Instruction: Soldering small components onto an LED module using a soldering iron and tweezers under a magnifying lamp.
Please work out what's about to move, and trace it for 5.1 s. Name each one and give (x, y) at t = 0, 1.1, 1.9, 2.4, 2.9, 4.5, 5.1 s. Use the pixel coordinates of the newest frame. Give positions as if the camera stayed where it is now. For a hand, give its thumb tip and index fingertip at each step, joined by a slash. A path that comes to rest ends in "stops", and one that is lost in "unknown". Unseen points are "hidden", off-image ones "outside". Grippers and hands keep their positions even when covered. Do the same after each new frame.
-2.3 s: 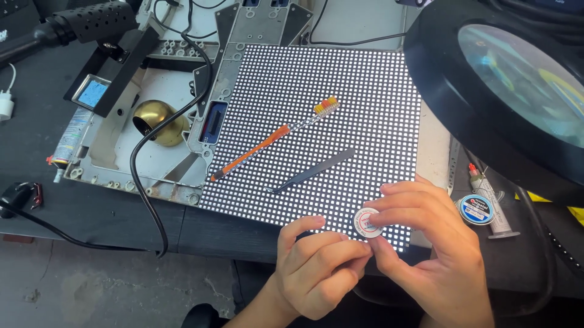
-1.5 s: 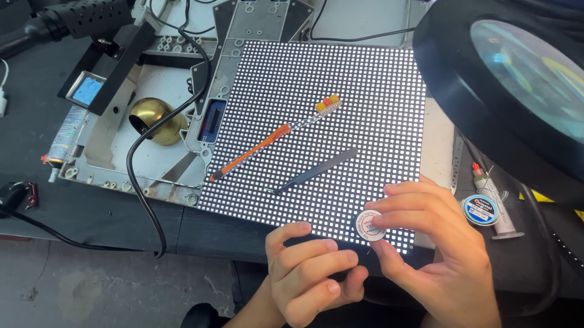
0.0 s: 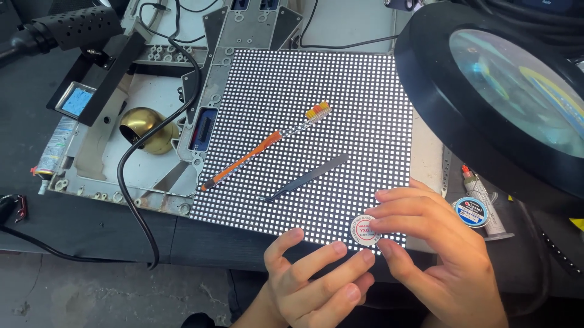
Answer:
blue solder wire spool: (470, 212) (481, 222) (522, 283) hidden hidden (504, 268) (497, 268)
black-handled soldering iron: (16, 47) (16, 47) (16, 47) (16, 47) outside hidden (281, 256)
left hand: (366, 285)/(352, 288) (340, 276)/(347, 272) (356, 274)/(383, 278) outside/(27, 266) outside unknown
right hand: (380, 241)/(373, 231) (476, 249)/(477, 213) (511, 289)/(527, 274) (499, 273)/(499, 259) outside/(468, 272) (442, 247)/(458, 245) (436, 242)/(452, 240)

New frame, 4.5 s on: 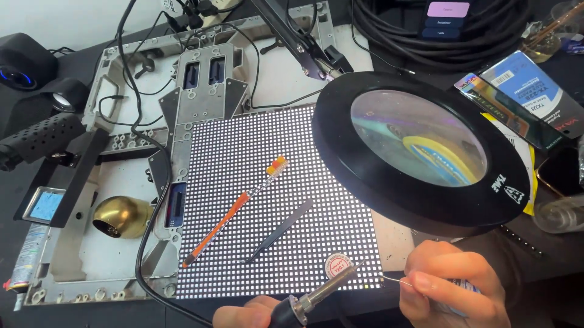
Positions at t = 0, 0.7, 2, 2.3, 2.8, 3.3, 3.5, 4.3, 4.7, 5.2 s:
blue solder wire spool: (459, 292) (456, 292) (417, 298) (417, 298) (418, 299) (428, 304) (426, 269) (373, 235) stops
black-handled soldering iron: hidden (280, 315) (279, 327) (279, 326) (279, 326) (280, 325) (281, 324) (280, 324) (276, 325) outside
black tweezers: (281, 230) (281, 230) (281, 230) (281, 230) (281, 230) (281, 230) (281, 230) (281, 230) (281, 230) (270, 246)
right hand: (407, 283)/(418, 279) (402, 278)/(413, 274) (365, 296)/(370, 294) (364, 295)/(370, 293) (364, 297)/(368, 293) (378, 288)/(384, 280) (424, 285)/(432, 258) (360, 250)/(358, 233) (404, 299)/(406, 256) (271, 281)/(232, 268)

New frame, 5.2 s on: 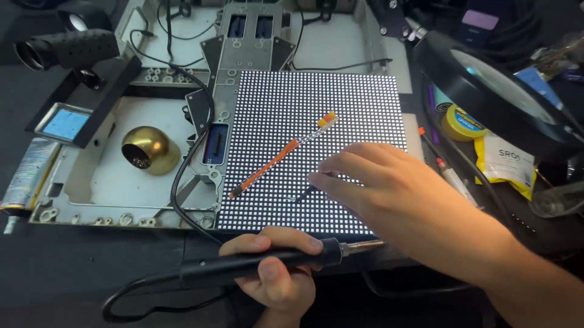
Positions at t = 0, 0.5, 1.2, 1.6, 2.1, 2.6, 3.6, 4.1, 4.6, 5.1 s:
black-handled soldering iron: (310, 254) (308, 261) (332, 233) (332, 234) (333, 231) (332, 231) (333, 236) stops
black tweezers: (313, 187) (356, 186) (497, 284) (486, 239) (469, 236) (468, 237) (465, 231) stops
left hand: (271, 256)/(262, 240) (265, 258)/(260, 244) (301, 244)/(273, 228) (329, 249)/(281, 225) (314, 239)/(284, 223) (306, 232)/(292, 231) (317, 238)/(309, 239) (324, 242)/(323, 242) stops
right hand: (351, 191)/(319, 174) (354, 215)/(348, 205) (477, 274)/(502, 270) (463, 227)/(454, 215) (439, 222)/(423, 216) (436, 223)/(422, 218) (430, 218)/(422, 216) stops

